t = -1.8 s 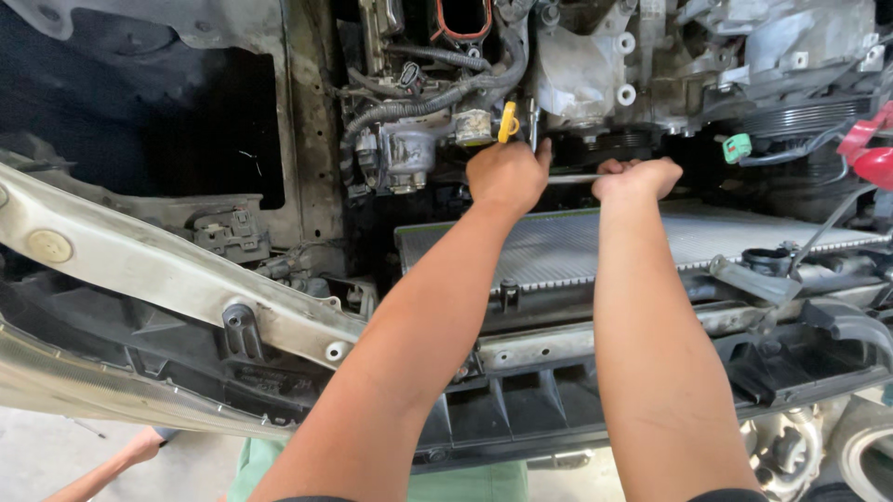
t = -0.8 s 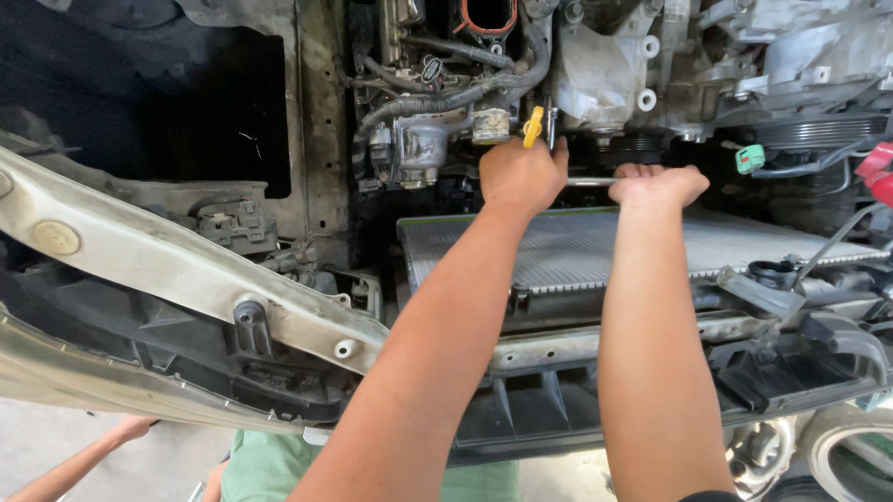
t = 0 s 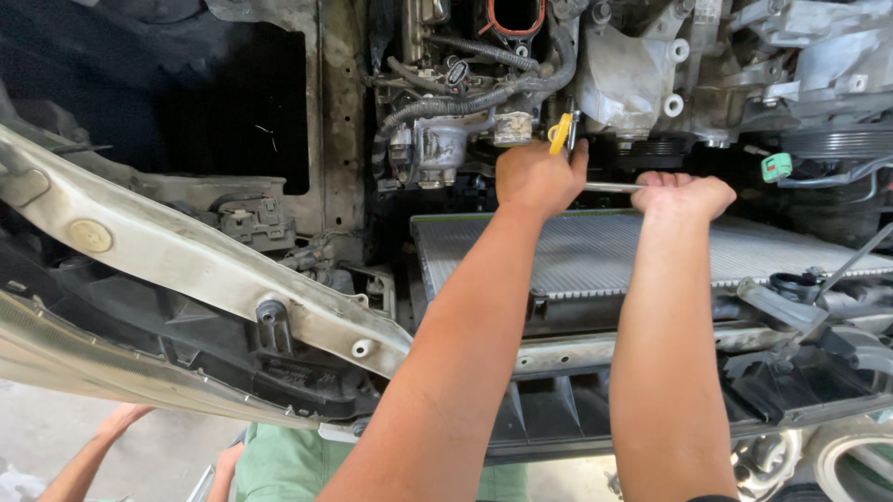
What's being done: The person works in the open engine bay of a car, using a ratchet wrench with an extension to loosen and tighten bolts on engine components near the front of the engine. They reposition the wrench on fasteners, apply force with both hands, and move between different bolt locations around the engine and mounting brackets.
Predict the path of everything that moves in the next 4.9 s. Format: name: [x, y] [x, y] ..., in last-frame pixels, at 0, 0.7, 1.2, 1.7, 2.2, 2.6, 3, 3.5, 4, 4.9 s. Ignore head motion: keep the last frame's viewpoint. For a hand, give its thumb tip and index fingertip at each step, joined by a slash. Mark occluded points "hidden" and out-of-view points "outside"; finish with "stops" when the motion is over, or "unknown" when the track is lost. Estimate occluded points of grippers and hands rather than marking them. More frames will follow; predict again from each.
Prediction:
chrome socket wrench with extension: [614, 187] [614, 191] [616, 196] [613, 198] [610, 195] [601, 192] [612, 203] [620, 205] [629, 213] [660, 198]
left hand: [586, 141]/[558, 169] [586, 144]/[558, 172] [583, 145]/[561, 171] [581, 149]/[556, 166] [576, 160]/[546, 181] [569, 170]/[545, 195] [575, 183]/[553, 198] [582, 199]/[557, 188] [570, 197]/[559, 196] [597, 180]/[580, 176]
right hand: [714, 170]/[696, 182] [715, 177]/[703, 194] [715, 183]/[704, 201] [713, 189]/[705, 211] [706, 174]/[696, 196] [695, 169]/[683, 186] [688, 189]/[691, 195] [706, 187]/[703, 202] [709, 202]/[713, 218] [783, 119]/[776, 135]

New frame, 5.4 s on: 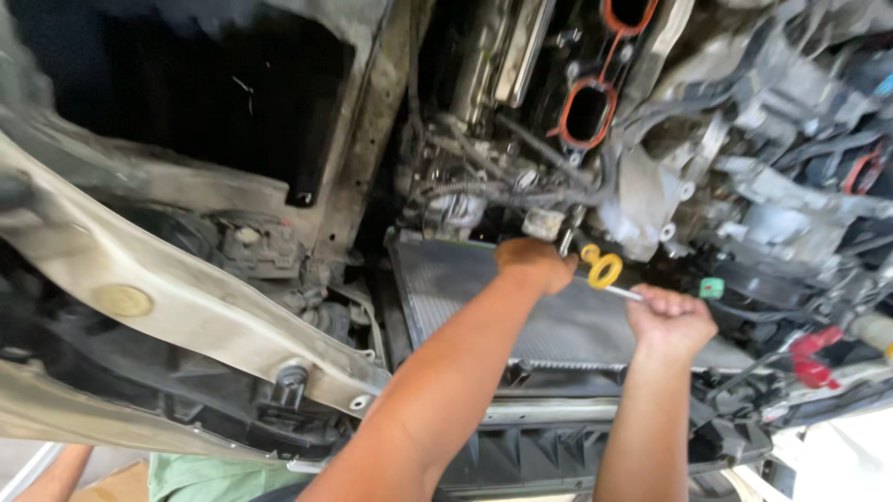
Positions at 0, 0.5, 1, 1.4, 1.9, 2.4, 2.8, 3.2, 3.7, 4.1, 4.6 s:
left hand: [576, 256]/[546, 262] [582, 252]/[552, 243] [580, 250]/[549, 259] [576, 240]/[537, 245] [576, 243]/[541, 234] [575, 246]/[540, 237] [581, 234]/[547, 240] [582, 231]/[544, 242] [576, 232]/[542, 236] stops
right hand: [693, 299]/[688, 315] [739, 304]/[712, 330] [736, 313]/[705, 335] [728, 306]/[697, 327] [726, 304]/[696, 327] [726, 306]/[698, 330] [723, 316]/[697, 340] [717, 308]/[696, 312] [714, 316]/[698, 312] [706, 315]/[691, 304] [724, 342]/[722, 337]

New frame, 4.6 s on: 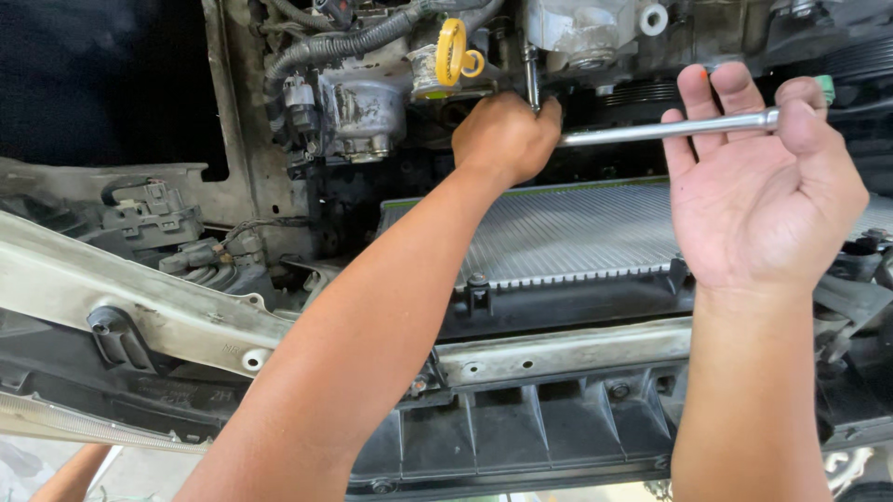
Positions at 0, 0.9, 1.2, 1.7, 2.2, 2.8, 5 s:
chrome socket wrench with extension: [631, 132] [624, 138] [622, 135] [628, 135] [632, 134] [624, 134] [650, 232]
left hand: [553, 98]/[524, 130] [550, 100]/[540, 139] [553, 89]/[536, 113] [569, 106]/[536, 132] [564, 115]/[539, 154] [559, 126]/[535, 160] [585, 131]/[542, 121]
right hand: [793, 121]/[787, 117] [715, 169]/[753, 131] [750, 131]/[761, 127] [797, 89]/[766, 118] [808, 84]/[773, 120] [808, 78]/[715, 85] outside/[810, 326]

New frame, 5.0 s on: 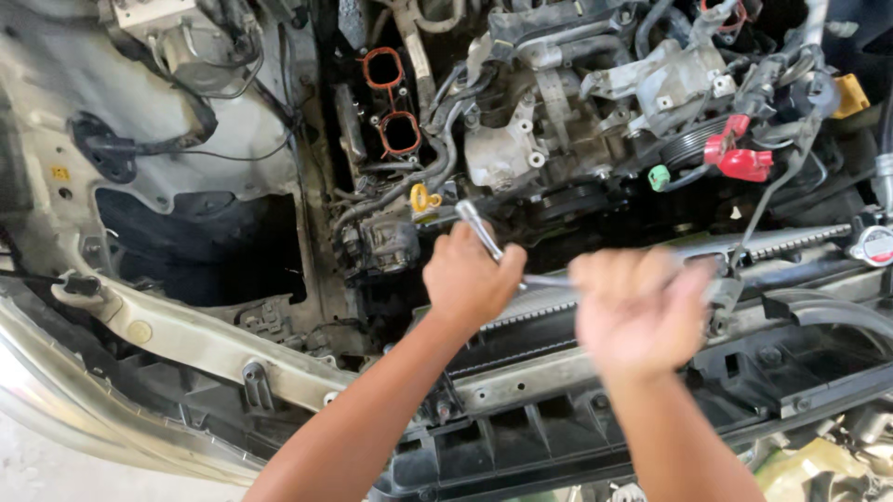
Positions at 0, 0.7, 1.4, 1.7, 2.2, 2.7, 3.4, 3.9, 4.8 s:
chrome socket wrench with extension: [555, 282] [566, 232] [570, 233] [571, 235] [572, 235] [553, 235] [549, 243] [569, 236] [567, 245]
left hand: [513, 238]/[491, 238] [518, 220]/[507, 249] [513, 217]/[508, 238] [513, 219]/[511, 241] [510, 229]/[509, 236] [504, 221]/[499, 241] [510, 215]/[506, 240] [489, 230]/[507, 245] [482, 230]/[507, 244]
right hand: [714, 268]/[648, 311] [669, 177]/[659, 203] [653, 178]/[638, 195] [657, 172]/[640, 193] [668, 164]/[663, 195] [629, 171]/[629, 207] [621, 190]/[624, 216] [664, 167]/[665, 205] [642, 189]/[646, 226]

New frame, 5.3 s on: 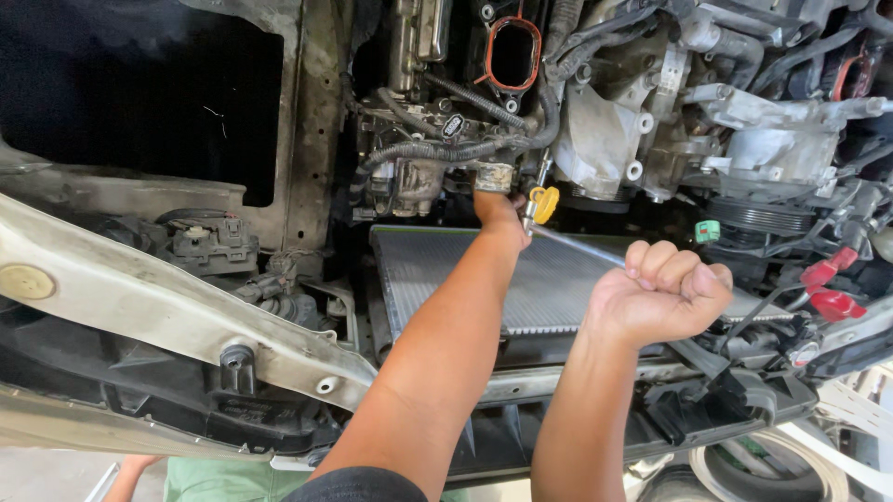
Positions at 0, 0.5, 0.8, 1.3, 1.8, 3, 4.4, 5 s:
chrome socket wrench with extension: [583, 248] [576, 237] [561, 235] [531, 223] [533, 215] [551, 237] [577, 226] [557, 229]
left hand: [503, 170]/[517, 185] [498, 177]/[507, 183] [507, 170]/[508, 189] [490, 141]/[493, 178] [480, 136]/[484, 177] [494, 159]/[497, 198] [540, 203]/[523, 210] [533, 207]/[510, 218]
right hand: [704, 269]/[687, 294] [706, 250]/[686, 271] [665, 264]/[650, 284] [618, 249]/[612, 279] [619, 259]/[607, 280] [646, 261]/[635, 276] [672, 206]/[658, 225] [626, 213]/[613, 200]

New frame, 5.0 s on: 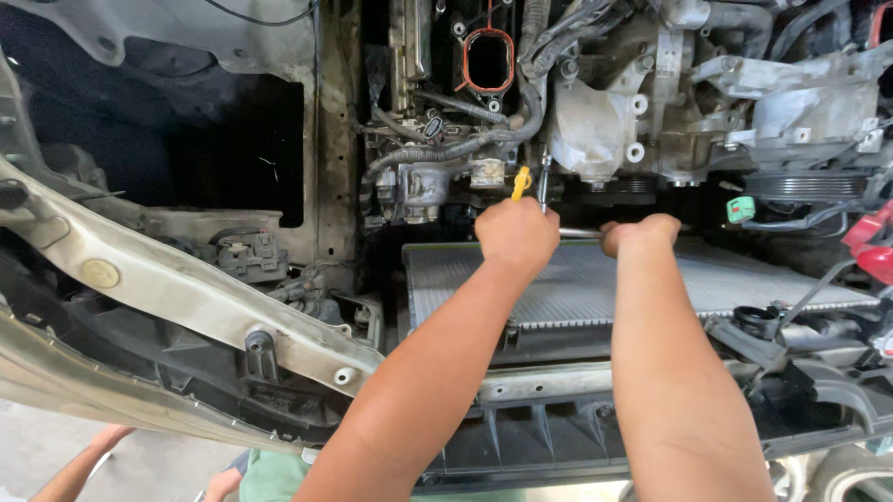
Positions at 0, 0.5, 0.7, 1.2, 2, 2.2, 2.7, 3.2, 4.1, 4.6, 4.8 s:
chrome socket wrench with extension: [582, 233] [568, 234] [574, 231] [565, 228] [571, 220] [572, 222] [596, 223] [595, 243] [669, 291] [657, 220] [659, 231]
left hand: [549, 211]/[529, 225] [545, 210]/[526, 218] [548, 212]/[530, 218] [548, 207]/[531, 216] [550, 199]/[529, 204] [553, 200]/[533, 205] [563, 197]/[541, 204] [547, 154]/[551, 222] [621, 196]/[607, 255] [603, 163]/[612, 210] [610, 163]/[599, 205]
right hand: [658, 211]/[642, 199] [633, 211]/[617, 199] [647, 200]/[629, 187] [622, 196]/[597, 190] [648, 199]/[632, 196] [652, 201]/[633, 201] [713, 204]/[688, 223] [714, 238]/[686, 272] [856, 324]/[787, 360] [797, 193]/[765, 236] [791, 212]/[763, 247]

